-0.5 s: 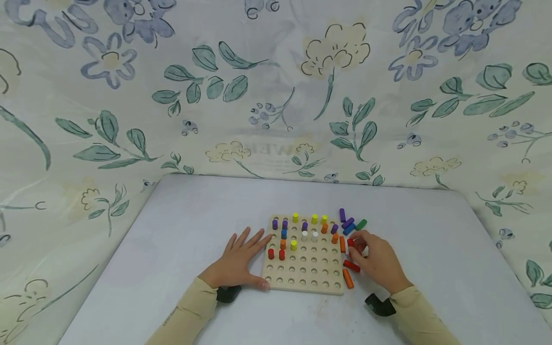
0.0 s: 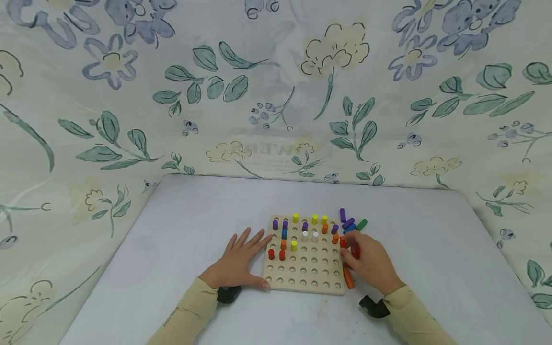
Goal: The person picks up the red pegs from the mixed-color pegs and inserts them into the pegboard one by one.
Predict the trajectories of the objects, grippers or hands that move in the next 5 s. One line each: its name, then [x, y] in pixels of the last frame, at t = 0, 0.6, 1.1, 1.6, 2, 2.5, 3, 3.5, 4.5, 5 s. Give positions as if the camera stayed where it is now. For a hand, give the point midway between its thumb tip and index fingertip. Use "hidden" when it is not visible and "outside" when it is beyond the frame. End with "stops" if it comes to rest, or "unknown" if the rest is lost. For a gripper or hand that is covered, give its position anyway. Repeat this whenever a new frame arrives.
red peg: [345, 243] [334, 246] [328, 249] [319, 250] [312, 250] [306, 251] [301, 252] [298, 252] stops
right hand: [326, 244] [317, 246] [311, 250] [302, 251] [295, 252] [289, 252] [284, 253] stops

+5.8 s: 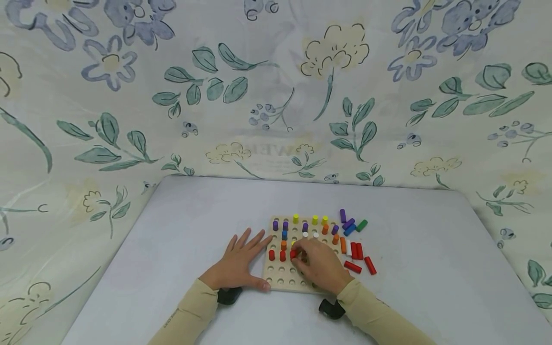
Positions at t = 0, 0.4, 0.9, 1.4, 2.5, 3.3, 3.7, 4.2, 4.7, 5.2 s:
right hand: [277, 256] [277, 256] [280, 256] [292, 252] [327, 253] [346, 253] [351, 256] [352, 257] stops

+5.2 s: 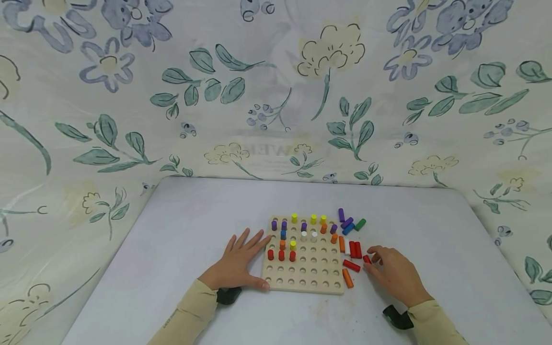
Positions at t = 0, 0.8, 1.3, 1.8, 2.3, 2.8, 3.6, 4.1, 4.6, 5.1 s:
red peg: [367, 260] [367, 261] [370, 259] [370, 255] [368, 253] [367, 252] [364, 249] [359, 249] [355, 248] [351, 248]
right hand: [350, 260] [351, 261] [352, 259] [352, 256] [350, 254] [350, 253] [346, 250] [341, 249] [338, 248] [334, 248]

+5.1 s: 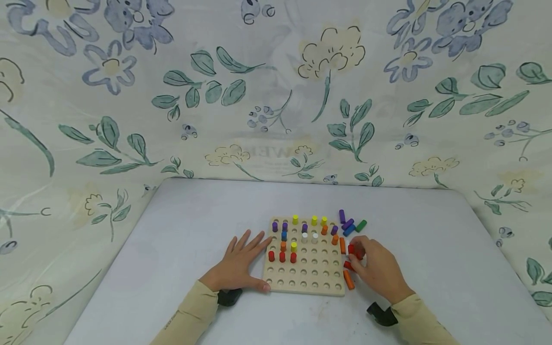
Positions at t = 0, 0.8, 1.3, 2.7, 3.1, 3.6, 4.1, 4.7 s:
red peg: [352, 249] [343, 249] [336, 249] [320, 252] [316, 255] [311, 256] [308, 256] [306, 256]
right hand: [335, 249] [325, 250] [319, 250] [303, 253] [298, 255] [295, 258] [292, 258] [290, 258]

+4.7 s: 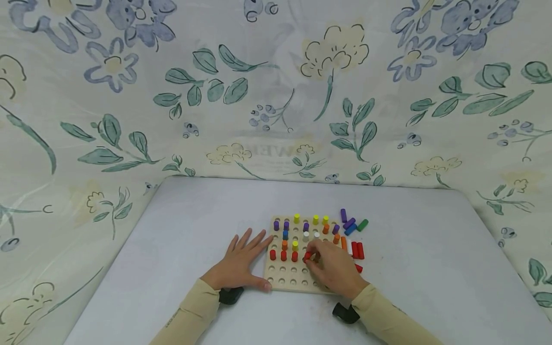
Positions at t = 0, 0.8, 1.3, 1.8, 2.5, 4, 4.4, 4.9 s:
right hand: [292, 257] [291, 256] [290, 256] [290, 257] [293, 255] [319, 247] [321, 245] [329, 243]

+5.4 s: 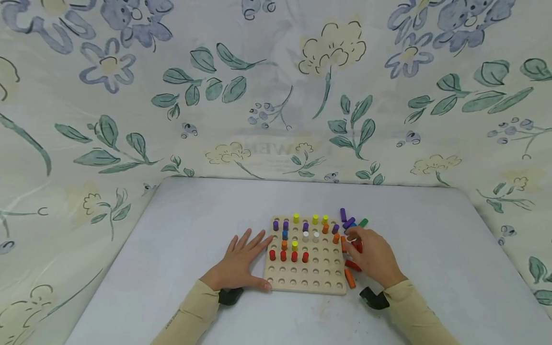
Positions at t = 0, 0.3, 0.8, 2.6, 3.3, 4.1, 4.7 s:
red peg: [360, 247] [360, 247] [360, 247] [360, 245] [360, 243] [360, 238] [357, 236]
right hand: [330, 238] [332, 237] [337, 237] [343, 244] [344, 244] [343, 239] [340, 237]

